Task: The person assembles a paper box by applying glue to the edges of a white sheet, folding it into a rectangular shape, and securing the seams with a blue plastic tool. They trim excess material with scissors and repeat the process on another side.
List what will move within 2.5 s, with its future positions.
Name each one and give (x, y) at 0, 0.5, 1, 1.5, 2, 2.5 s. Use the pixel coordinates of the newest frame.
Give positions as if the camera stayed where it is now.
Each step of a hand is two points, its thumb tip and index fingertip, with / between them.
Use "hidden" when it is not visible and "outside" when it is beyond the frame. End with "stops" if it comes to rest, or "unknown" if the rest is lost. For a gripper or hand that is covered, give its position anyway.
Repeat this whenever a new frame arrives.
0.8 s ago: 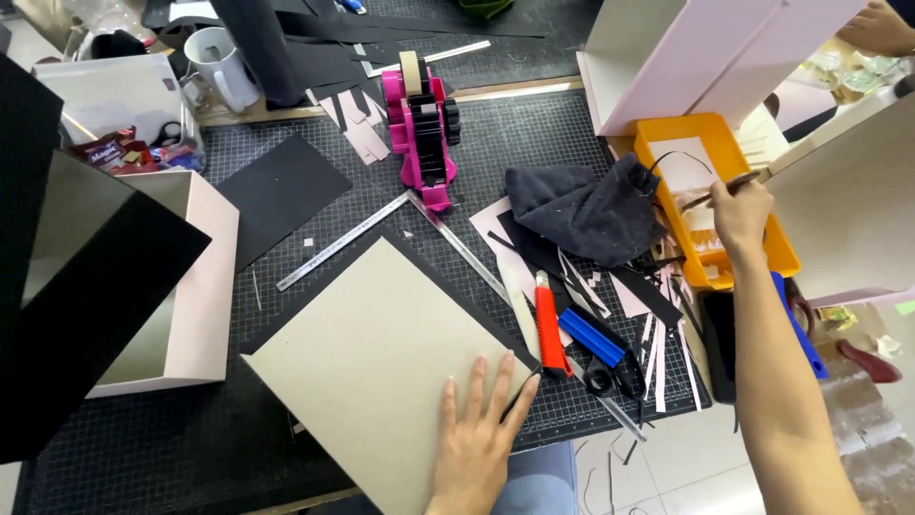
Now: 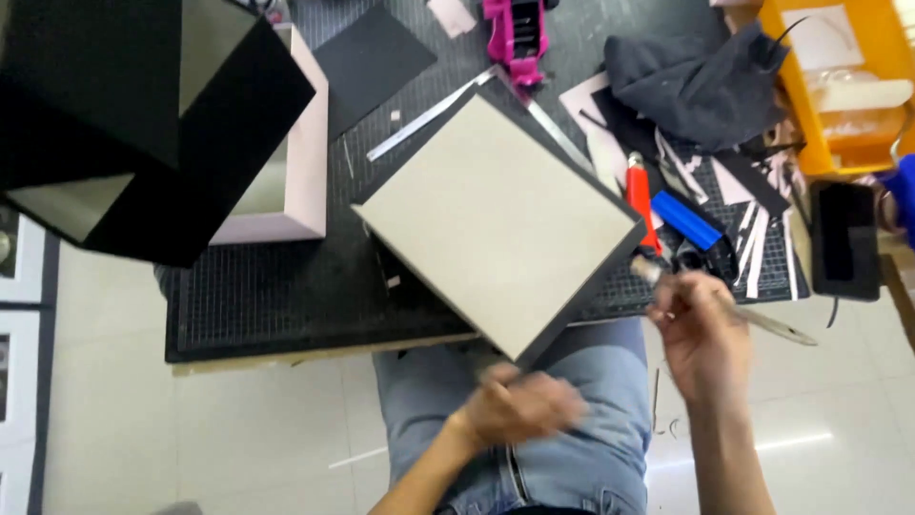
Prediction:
wooden-handled glue brush: (723, 303) (609, 392) (683, 304) (728, 255) (659, 340) (656, 387)
left hand: (561, 418)/(579, 406) (529, 354)/(505, 334) (529, 351)/(504, 334) (532, 352)/(505, 335) stops
right hand: (698, 289)/(680, 278) (559, 358)/(557, 364) (637, 273)/(634, 284) (678, 230)/(672, 245) (599, 309)/(595, 328) (573, 355)/(570, 366)

